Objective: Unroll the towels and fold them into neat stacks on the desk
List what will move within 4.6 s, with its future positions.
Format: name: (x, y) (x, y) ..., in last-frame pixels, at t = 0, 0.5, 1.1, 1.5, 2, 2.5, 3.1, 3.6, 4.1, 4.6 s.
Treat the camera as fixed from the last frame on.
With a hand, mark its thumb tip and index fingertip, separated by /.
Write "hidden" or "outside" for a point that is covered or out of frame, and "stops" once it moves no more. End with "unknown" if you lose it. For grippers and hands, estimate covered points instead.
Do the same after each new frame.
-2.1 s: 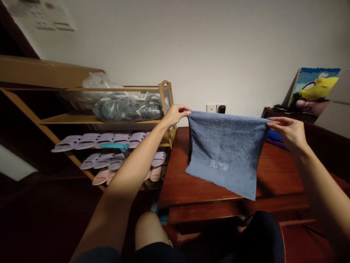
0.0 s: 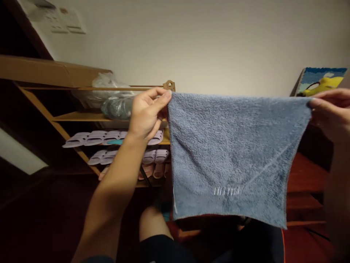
grey-blue towel with lettering: (232, 157) (217, 164) (213, 170) (212, 170) (212, 167) (210, 168) (209, 163) (210, 165) (208, 161) (203, 149)
left hand: (173, 94)/(169, 100) (187, 124)/(185, 127) (189, 137)/(188, 138) unknown

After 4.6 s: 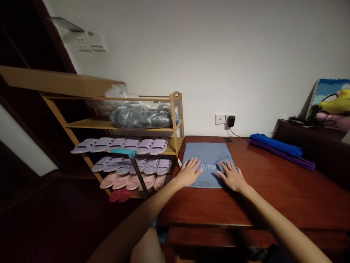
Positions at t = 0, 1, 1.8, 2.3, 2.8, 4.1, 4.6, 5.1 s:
grey-blue towel with lettering: (208, 162) (205, 150) (205, 152) (204, 153) (204, 150) stops
purple towel: (282, 154) (282, 154) (282, 154) (282, 154) (282, 154) (282, 154) (274, 149) (278, 157)
left hand: (203, 171)/(201, 162) (202, 160)/(199, 154) (201, 150)/(198, 146) (205, 155)/(199, 149) (205, 155)/(199, 150) (205, 153)/(199, 148) (203, 151)/(199, 149) (208, 164)/(210, 159)

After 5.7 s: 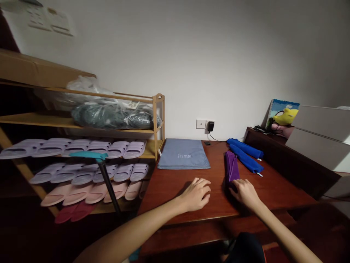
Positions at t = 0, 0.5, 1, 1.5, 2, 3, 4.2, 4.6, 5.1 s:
purple towel: (232, 171) (229, 179) (220, 184) (217, 191) (215, 201) (211, 194) (219, 196) (219, 197) (222, 195)
left hand: (209, 196)/(210, 195) (234, 193)/(237, 185) (224, 223)/(227, 201) (224, 240)/(227, 214) (212, 173)/(213, 170) (217, 174)/(220, 165) (219, 173)/(216, 168) (217, 177)/(218, 173) (218, 174)/(218, 171)
right hand: (231, 188)/(234, 188) (242, 169)/(245, 165) (237, 164)/(239, 164) (215, 176)/(220, 167) (215, 172)/(218, 171) (218, 165)/(221, 172) (218, 168)/(217, 170) (218, 170)/(221, 175) (220, 170)/(222, 175)

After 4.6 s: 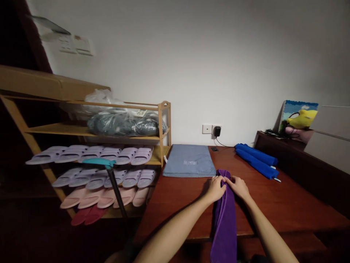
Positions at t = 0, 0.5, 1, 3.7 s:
purple towel: (225, 215) (225, 215) (236, 209) (225, 202)
left hand: (224, 186)/(226, 182) (225, 183)/(226, 180) (236, 178)/(237, 174) (184, 176)/(183, 168)
right hand: (226, 178)/(230, 184) (228, 179)/(230, 184) (235, 175)/(236, 177) (269, 181)/(269, 180)

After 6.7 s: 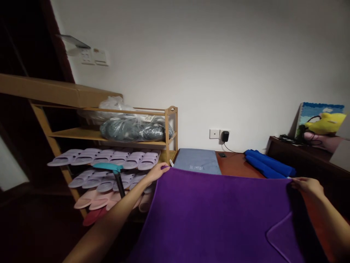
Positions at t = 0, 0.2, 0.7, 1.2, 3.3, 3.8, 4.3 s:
purple towel: (224, 223) (219, 218) (219, 214) (218, 213) (231, 214) (230, 215) (227, 214)
left hand: (171, 168)/(169, 171) (172, 163)/(172, 166) (173, 162)/(172, 163) (174, 162)/(176, 164) (170, 241)/(179, 215) stops
right hand: (293, 177)/(292, 181) (288, 177)/(287, 180) (280, 175)/(280, 178) (270, 176)/(275, 174) (319, 235)/(312, 225) (282, 185)/(285, 181) (277, 179)/(280, 179)

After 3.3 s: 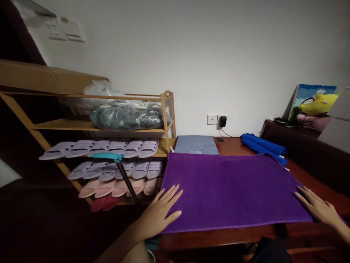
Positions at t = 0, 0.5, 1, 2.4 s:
right hand: (300, 198)/(296, 191) (274, 162)/(276, 159) (269, 158)/(272, 158) (215, 163)/(217, 155)

